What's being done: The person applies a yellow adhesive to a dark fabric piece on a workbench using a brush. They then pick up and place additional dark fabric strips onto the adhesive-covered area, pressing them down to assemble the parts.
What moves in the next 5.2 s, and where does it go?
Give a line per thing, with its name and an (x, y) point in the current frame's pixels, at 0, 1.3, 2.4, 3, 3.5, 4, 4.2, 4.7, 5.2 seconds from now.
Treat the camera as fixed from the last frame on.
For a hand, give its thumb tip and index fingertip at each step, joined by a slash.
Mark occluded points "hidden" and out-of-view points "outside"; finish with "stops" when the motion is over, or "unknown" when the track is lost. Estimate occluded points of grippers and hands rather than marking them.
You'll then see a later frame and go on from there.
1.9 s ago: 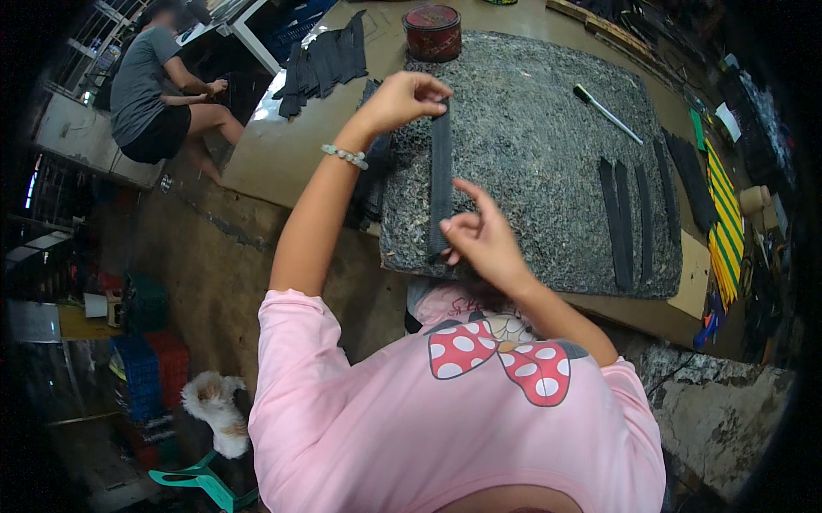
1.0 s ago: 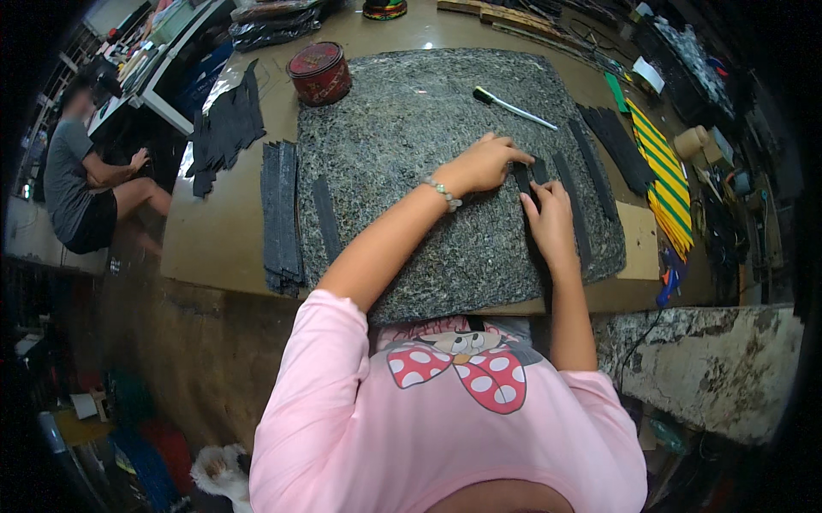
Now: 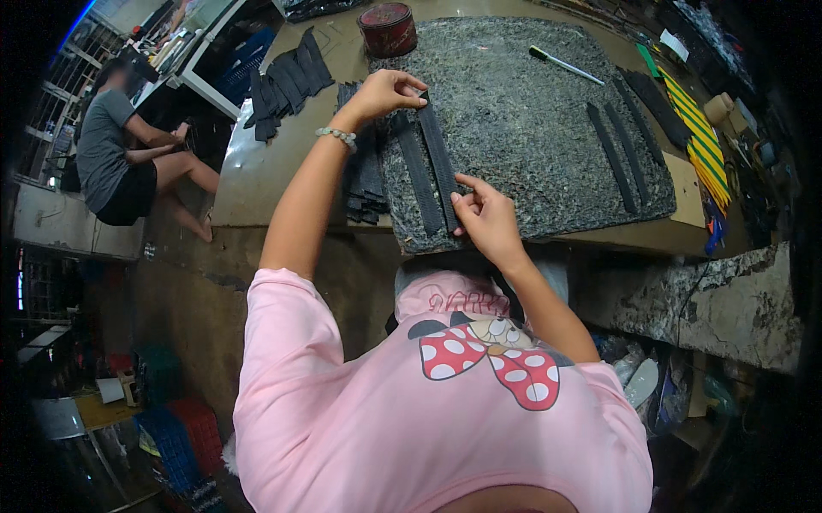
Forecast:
dark fabric strip: (613, 156) (613, 156) (613, 156) (613, 156) (594, 124) (609, 161) (608, 159) (610, 154) (602, 152)
left hand: (424, 103)/(423, 89) (409, 145)/(399, 124) (445, 245)/(447, 216) (439, 242)/(442, 216) (453, 226)/(469, 203) (500, 278)/(512, 265) (429, 234)/(427, 214) (441, 243)/(437, 221) (465, 238)/(473, 217)
right hand: (453, 194)/(455, 176) (448, 206)/(450, 183) (429, 120)/(429, 110) (421, 109)/(423, 102) (596, 128)/(601, 129) (588, 117)/(599, 117) (591, 117)/(603, 118) stops

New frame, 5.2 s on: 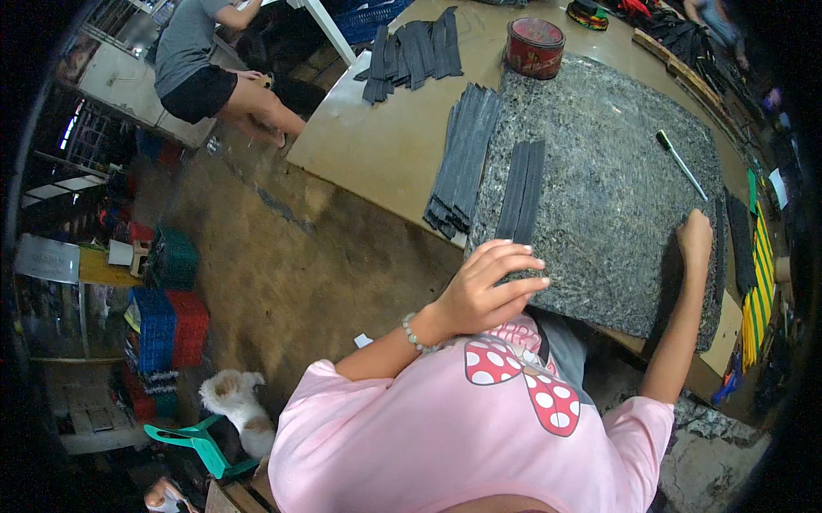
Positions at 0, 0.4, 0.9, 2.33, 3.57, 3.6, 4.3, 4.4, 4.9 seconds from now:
dark fabric strip: (676, 263) (675, 267) (625, 248) (540, 224) stops
dark fabric strip: (698, 277) (698, 277) (698, 277) (698, 277) (614, 207) (609, 208) (568, 214) (565, 228) (565, 228)
left hand: (527, 295)/(543, 283) (560, 305)/(575, 295) (626, 214)/(623, 195) (548, 181)/(553, 153) (604, 151)/(598, 133) (598, 145)/(591, 129) (568, 173)/(572, 139) (563, 212)/(573, 169) (553, 239)/(565, 193)
right hand: (687, 224)/(690, 223) (689, 224)/(695, 222) (640, 213)/(631, 211) (534, 250)/(538, 232) (607, 219)/(599, 206) (600, 226)/(594, 211) (552, 255)/(557, 239) (550, 256)/(554, 239) (710, 239)/(714, 245)

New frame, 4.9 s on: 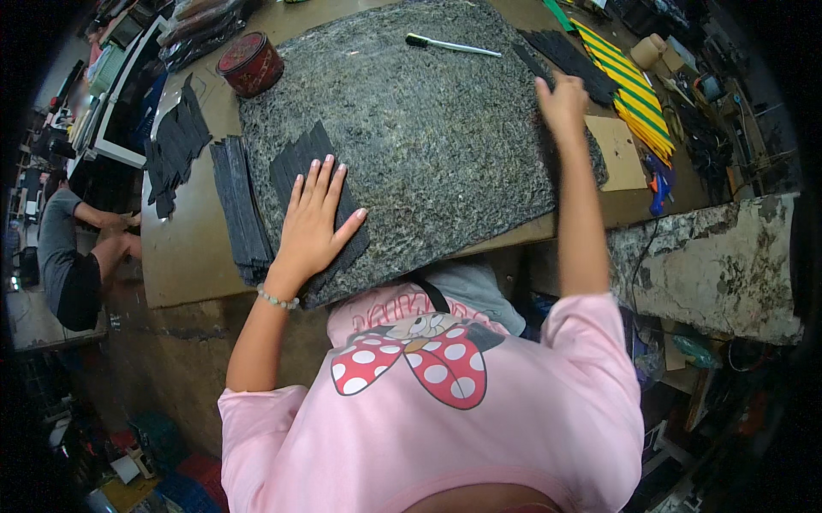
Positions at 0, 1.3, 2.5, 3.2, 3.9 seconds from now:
dark fabric strip: (539, 74) (358, 182) (355, 191) stops
dark fabric strip: hidden hidden (188, 109) (345, 83) (430, 104)
left hand: (359, 213)/(341, 166) (349, 118)/(331, 117) (209, 129)/(197, 136) (365, 137)/(367, 115) (365, 44)/(380, 62)
right hand: (530, 86)/(541, 87) (380, 208)/(383, 189) (422, 194)/(433, 176) (364, 128)/(357, 114) (476, 172)/(477, 161)

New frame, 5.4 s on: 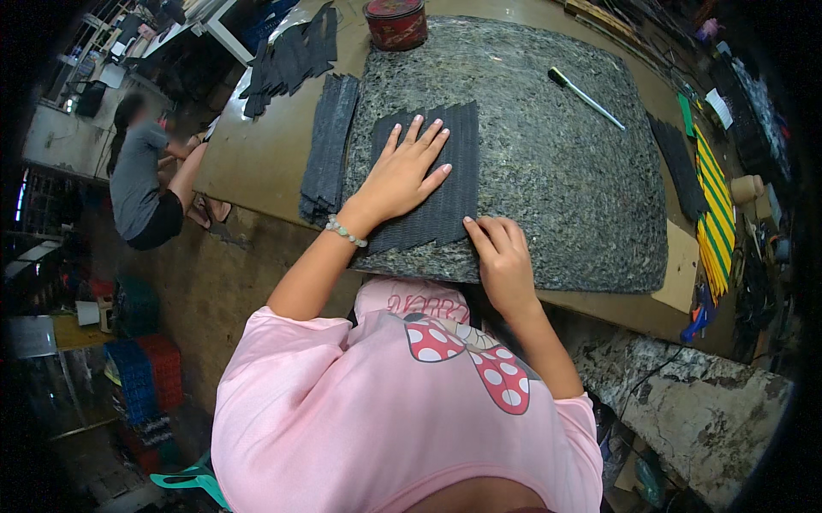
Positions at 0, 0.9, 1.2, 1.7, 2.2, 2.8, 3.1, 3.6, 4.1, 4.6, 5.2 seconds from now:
dark fabric strip: hidden hidden (307, 40) (501, 33) (531, 130) (491, 171) stops
dark fabric strip: hidden (334, 35) (334, 35) (334, 35) (334, 35) (334, 35) (334, 35) (332, 12) (323, 12) (516, 141) (518, 157)
left hand: (444, 171)/(444, 133) (326, 52)/(310, 54) (329, 53)/(316, 56) (506, 91)/(509, 91) (522, 65)/(516, 64) (487, 109)/(479, 104) (488, 112)/(483, 104) (358, 18)/(353, 22) (332, 11)/(336, 14) (507, 92)/(523, 98) (505, 101)/(492, 96)
right hand: (478, 249)/(472, 220) (501, 239)/(491, 219) (503, 235)/(494, 220) (543, 133)/(536, 121) (547, 200)/(549, 188) (497, 226)/(505, 214) (495, 227)/(505, 216) (513, 212)/(523, 208) (553, 197)/(552, 194) (515, 171)/(511, 153) (514, 219)/(525, 197)

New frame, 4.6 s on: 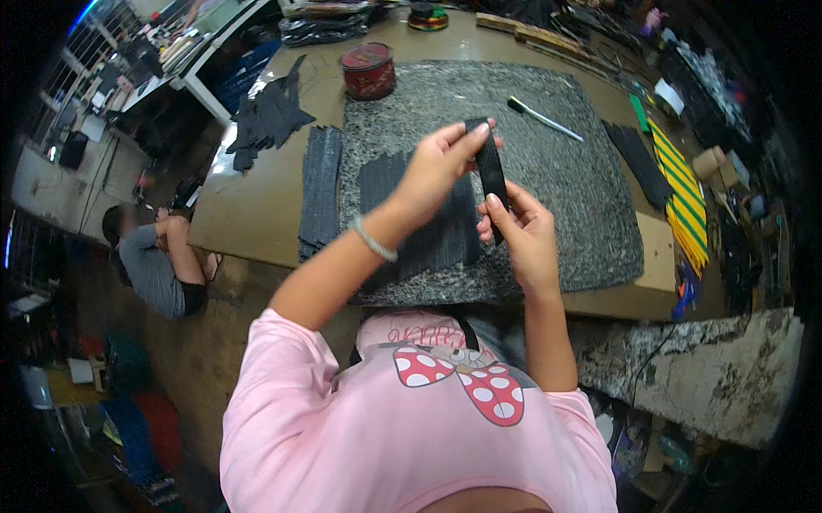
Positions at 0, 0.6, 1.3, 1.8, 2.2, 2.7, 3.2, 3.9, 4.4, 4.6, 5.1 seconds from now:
dark fabric strip: (489, 167) (487, 187) (478, 194) (481, 202) stops
dark fabric strip: hidden hidden hidden hidden hidden (283, 98) (324, 56) (576, 113) (588, 157) (580, 205) (585, 184)
dark fabric strip: hidden hidden hidden hidden hidden hidden hidden hidden hidden (523, 120) (503, 97)
left hand: (476, 127)/(489, 130) (472, 135)/(460, 132) (469, 144)/(458, 138) (436, 97)/(426, 93) (301, 105)/(280, 112) (283, 84)/(278, 95) (317, 39)/(313, 39) (571, 97)/(576, 100) (565, 89)/(576, 97) (528, 84)/(512, 79) (560, 174)/(560, 167)
right hand: (491, 195)/(485, 180) (495, 240)/(502, 219) (486, 242)/(488, 231) (502, 227)/(497, 222) (505, 229)/(498, 229) (511, 225)/(501, 224) (524, 186)/(516, 181) (573, 121)/(581, 106) (607, 200)/(608, 196) (605, 229)/(603, 226) (618, 206)/(615, 195)

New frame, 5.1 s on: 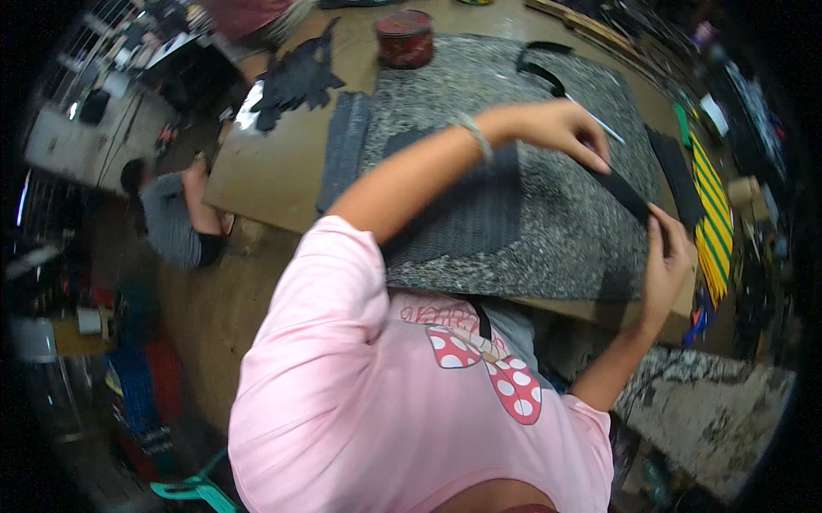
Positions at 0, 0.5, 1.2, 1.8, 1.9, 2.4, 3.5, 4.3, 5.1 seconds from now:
dark fabric strip: (623, 192) (541, 181) (530, 179) (534, 190) stops
dark fabric strip: (545, 77) (545, 77) (545, 77) (550, 84) (564, 92) (563, 147) (550, 179) (542, 180) (541, 207)
dark fabric strip: (542, 46) (542, 46) (542, 46) (542, 46) (542, 46) (542, 46) (542, 46) (542, 46) (567, 142)
left hand: (598, 177)/(599, 169) (532, 119)/(537, 111) (520, 120)/(523, 105) (545, 99)/(536, 95) (559, 108)/(555, 107) (547, 85)/(560, 98) (545, 123)/(538, 111) (536, 116)/(528, 93) (561, 139)/(559, 154)
right hand: (652, 221)/(650, 209) (541, 228)/(547, 212) (530, 225)/(535, 217) (580, 159)/(568, 160) (591, 127)/(567, 128) (572, 156)/(567, 152) (558, 222)/(564, 209) (545, 227)/(554, 216) (577, 126)/(566, 124)

